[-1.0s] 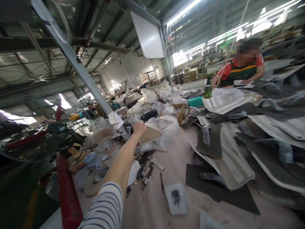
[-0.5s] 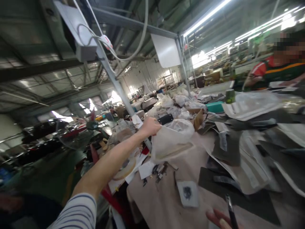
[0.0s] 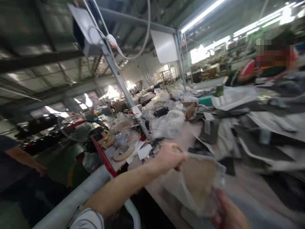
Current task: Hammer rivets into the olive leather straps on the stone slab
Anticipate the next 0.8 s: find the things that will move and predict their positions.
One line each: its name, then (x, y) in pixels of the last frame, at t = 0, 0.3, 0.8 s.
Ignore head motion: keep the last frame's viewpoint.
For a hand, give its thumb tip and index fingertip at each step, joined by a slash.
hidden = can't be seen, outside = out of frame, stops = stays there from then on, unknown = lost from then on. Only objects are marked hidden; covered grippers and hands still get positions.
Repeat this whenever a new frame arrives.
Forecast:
clear plastic bag of beige panels: (195, 181) (201, 194) (190, 190)
dark pen: (201, 177) (226, 192) (208, 188)
left hand: (187, 161)/(185, 159) (189, 170)/(183, 168) (198, 197)/(184, 187)
right hand: (212, 187)/(199, 190) (210, 194)/(207, 194) (195, 187)/(196, 193)

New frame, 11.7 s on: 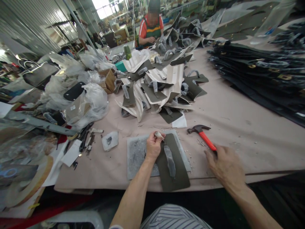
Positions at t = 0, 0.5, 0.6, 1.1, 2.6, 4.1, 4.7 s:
red and black claw hammer: (210, 145) (211, 154) (210, 154) (187, 141) (213, 155) (205, 149) (207, 120)
metal rivet punch: (159, 135) (161, 137) (163, 137) (163, 139) (152, 130) (170, 137) (171, 138)
olive leather panel with wrapped handle: (171, 163) (171, 163) (171, 163) (171, 163) (172, 158) (179, 164) (179, 164)
left hand: (162, 136)/(161, 134) (166, 139)/(163, 136) (166, 140)/(165, 137) (166, 141)/(167, 139) (157, 128)/(154, 128) (171, 140)/(173, 137) (172, 141)/(174, 140)
right hand: (206, 152)/(212, 147) (206, 157)/(207, 159) (204, 153)/(205, 157) (195, 143)/(203, 150) (177, 155)/(174, 155) (203, 148)/(204, 153) (215, 136)/(219, 145)

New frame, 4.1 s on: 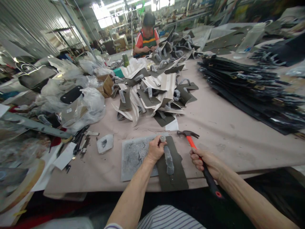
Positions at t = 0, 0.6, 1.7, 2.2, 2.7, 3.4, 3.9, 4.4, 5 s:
red and black claw hammer: (195, 150) (195, 123) (202, 148) stops
metal rivet punch: (163, 139) (163, 140) (153, 134) (143, 151) (137, 148) (138, 149) (139, 149) (145, 142) (156, 135)
olive leather panel with wrapped handle: (135, 109) (135, 109) (135, 109) (135, 109) (135, 109) (134, 108) (159, 117) (168, 158) (168, 162)
left hand: (164, 142)/(165, 139) (164, 142)/(166, 142) (158, 135)/(158, 135) (144, 151)/(144, 149) (143, 150)/(143, 149) unknown
right hand: (192, 149)/(193, 153) (196, 135)/(200, 143) (164, 160)/(165, 159) unknown

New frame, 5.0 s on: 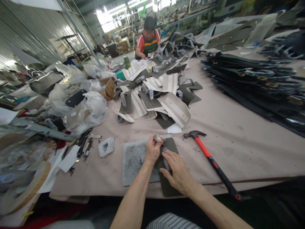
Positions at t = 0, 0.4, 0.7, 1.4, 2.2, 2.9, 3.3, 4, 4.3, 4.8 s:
red and black claw hammer: (208, 155) (208, 155) (208, 155) (205, 135) (197, 146) (206, 154) (206, 154) (201, 147) (205, 152) (203, 142)
metal rivet punch: (158, 139) (159, 139) (161, 140) (164, 142) (164, 142) (150, 134) (152, 135) (163, 137) (165, 139) (167, 141)
olive leather panel with wrapped handle: (170, 167) (169, 166) (171, 167) (171, 167) (171, 167) (169, 169) (171, 161) (175, 167) stops
left hand: (162, 139)/(160, 138) (164, 140)/(161, 138) (164, 142)/(164, 139) (166, 144)/(168, 144) (166, 144)/(168, 145) (154, 132)/(152, 133) (157, 136)/(155, 134) (166, 139)/(165, 137) (167, 141)/(167, 138) (168, 144)/(171, 143)
right hand: (164, 167)/(163, 154) (164, 173)/(165, 157) (179, 164)/(178, 151) (199, 148)/(202, 155) (202, 154)/(206, 160) (171, 157)/(169, 157) (171, 156)/(171, 153) (195, 154)/(199, 151) (208, 161)/(211, 161) (200, 152)/(205, 159)

